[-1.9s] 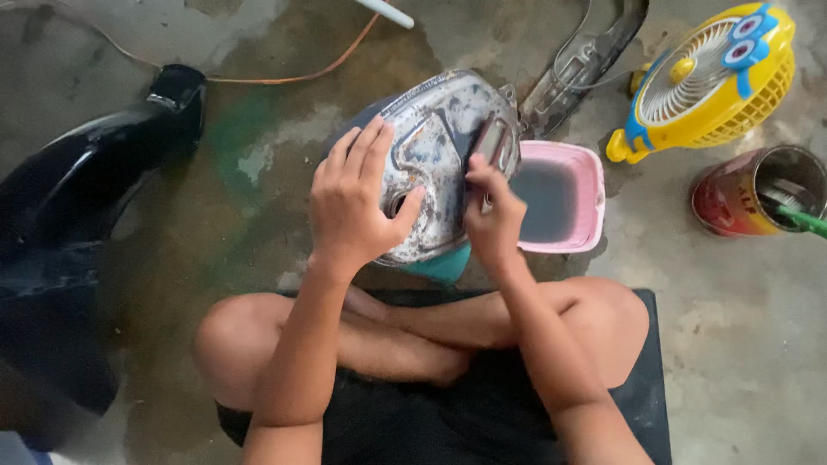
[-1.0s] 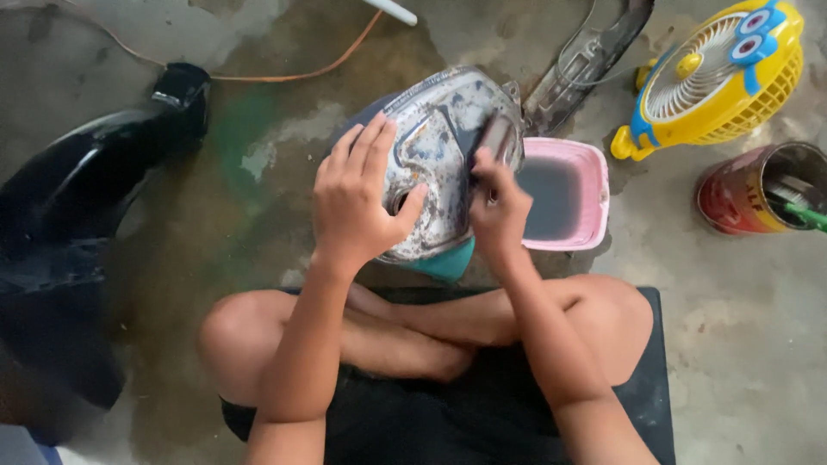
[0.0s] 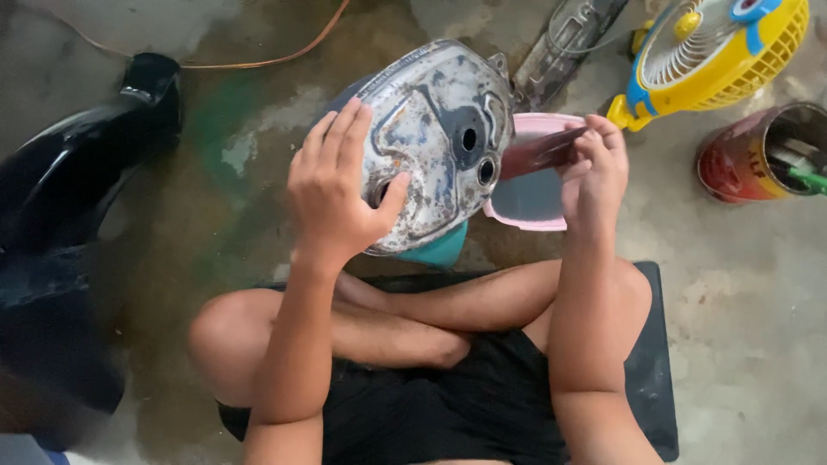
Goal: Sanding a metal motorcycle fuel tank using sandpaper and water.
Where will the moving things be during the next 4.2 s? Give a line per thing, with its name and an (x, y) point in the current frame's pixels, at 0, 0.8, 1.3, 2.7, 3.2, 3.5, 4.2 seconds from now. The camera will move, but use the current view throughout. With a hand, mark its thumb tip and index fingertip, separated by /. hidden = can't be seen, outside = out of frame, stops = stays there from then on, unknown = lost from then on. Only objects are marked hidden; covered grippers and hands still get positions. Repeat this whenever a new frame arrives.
worn metal motorcycle fuel tank: (416, 145) (441, 145) (418, 143) (408, 146) (406, 147) (407, 145) (400, 146)
folded dark sandpaper: (539, 152) (526, 118) (470, 139) (468, 136) (467, 143) (469, 133) (471, 136)
left hand: (403, 175)/(367, 108) (404, 175)/(373, 108) (403, 176)/(368, 108) (407, 176)/(365, 107) (410, 178)/(368, 107) (421, 182)/(368, 106) (429, 191)/(367, 105)
right hand: (586, 142)/(601, 117) (531, 142)/(540, 141) (463, 170)/(468, 146) (457, 182)/(464, 145) (465, 175)/(469, 140) (465, 175)/(473, 136) (448, 192)/(465, 137)

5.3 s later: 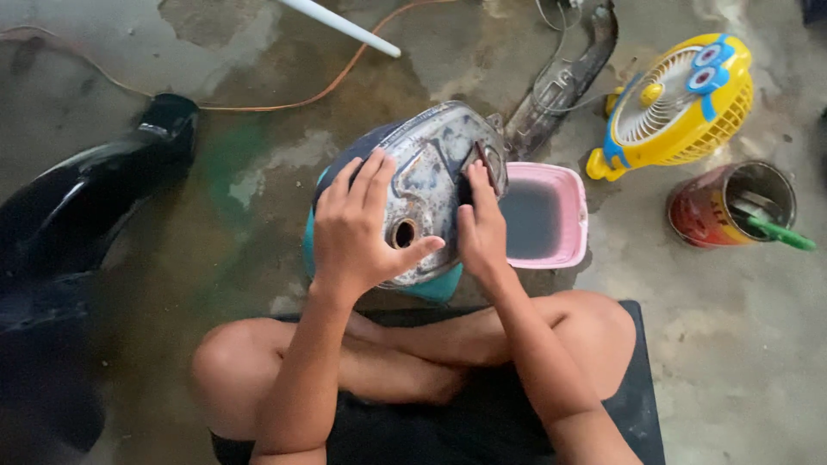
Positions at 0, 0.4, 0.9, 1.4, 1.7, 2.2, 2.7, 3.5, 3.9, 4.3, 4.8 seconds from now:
worn metal motorcycle fuel tank: (413, 194) (413, 193) (427, 188) (436, 186) (437, 186) (437, 184) (435, 183) stops
folded dark sandpaper: (477, 165) (463, 181) (472, 174) (478, 170) (482, 166) (497, 160) (469, 176) (470, 173) (539, 179) (533, 196) (480, 164)
left hand: (444, 238)/(387, 156) (441, 232)/(386, 156) (440, 224)/(392, 156) (441, 224)/(396, 156) (441, 222)/(396, 154) (436, 218)/(394, 154) (428, 213)/(394, 154) stops
right hand: (464, 210)/(472, 170) (454, 216)/(466, 177) (463, 200)/(481, 167) (470, 198)/(483, 169) (480, 188)/(487, 163) (492, 179)/(499, 156) (476, 210)/(472, 184) (488, 210)/(469, 183) (541, 187)/(531, 168) (532, 213)/(531, 199) (489, 190)/(479, 168)

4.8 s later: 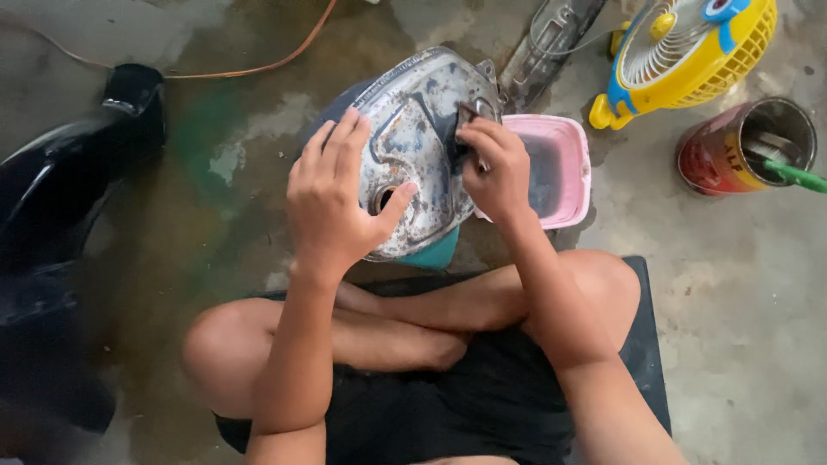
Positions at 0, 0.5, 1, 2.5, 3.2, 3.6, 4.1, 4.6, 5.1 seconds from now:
worn metal motorcycle fuel tank: (407, 152) (398, 156) (397, 159) (388, 161) stops
folded dark sandpaper: (465, 127) (459, 138) (458, 133) (452, 142) (455, 136) (459, 133) (457, 140) stops

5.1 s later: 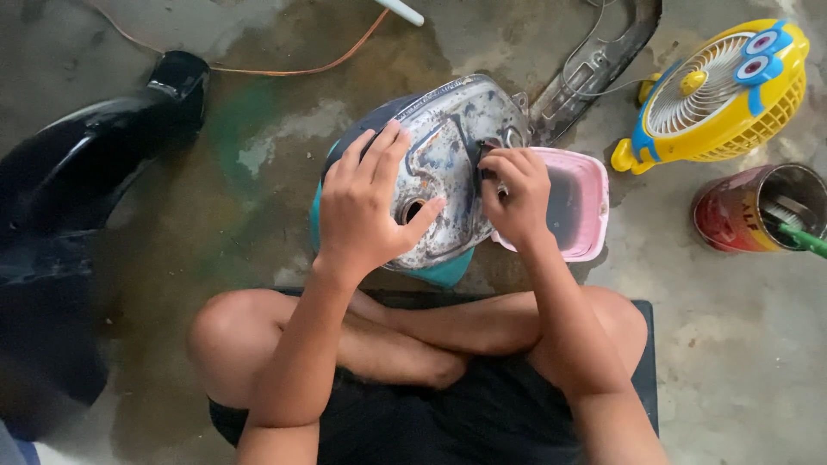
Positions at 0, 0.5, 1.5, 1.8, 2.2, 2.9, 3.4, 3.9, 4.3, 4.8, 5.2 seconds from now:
folded dark sandpaper: (485, 159) (486, 156) (483, 158) (481, 168) (492, 153) (508, 141) (486, 158) (485, 158) (493, 158) (499, 155) (505, 161)
right hand: (495, 175)/(490, 161) (498, 172)/(496, 156) (497, 169)/(494, 156) (494, 172)/(489, 162) (502, 168)/(494, 156) (520, 152)/(517, 142) (510, 162)/(504, 149) (503, 162)/(494, 163) (510, 154)/(503, 146) (508, 161)/(508, 145) (511, 166)/(514, 151)

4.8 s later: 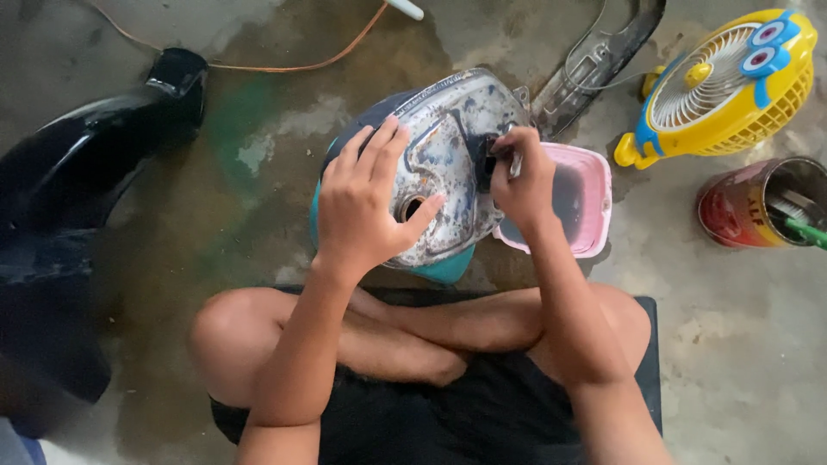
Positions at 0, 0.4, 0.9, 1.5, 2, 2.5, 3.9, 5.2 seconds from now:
folded dark sandpaper: (499, 150) (505, 156) (503, 161) (497, 152) (506, 168) stops
right hand: (508, 156)/(508, 139) (511, 160)/(514, 145) (510, 167)/(511, 149) (507, 163)/(504, 145) (511, 174)/(512, 154) (511, 171)/(509, 152) (506, 169)/(505, 151) (511, 169)/(516, 159)

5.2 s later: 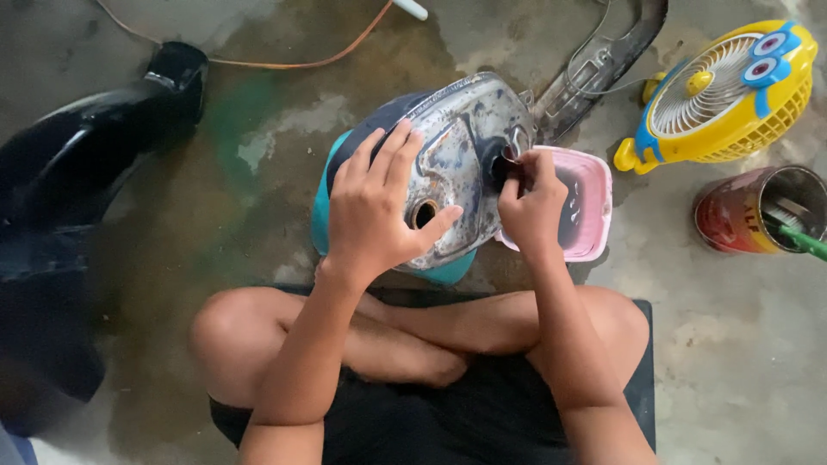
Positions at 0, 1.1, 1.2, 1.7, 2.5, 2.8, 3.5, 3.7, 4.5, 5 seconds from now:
folded dark sandpaper: (512, 168) (510, 168) (508, 153) (508, 150) (508, 152) (506, 153) (509, 162) (512, 166) (503, 152) (508, 160)

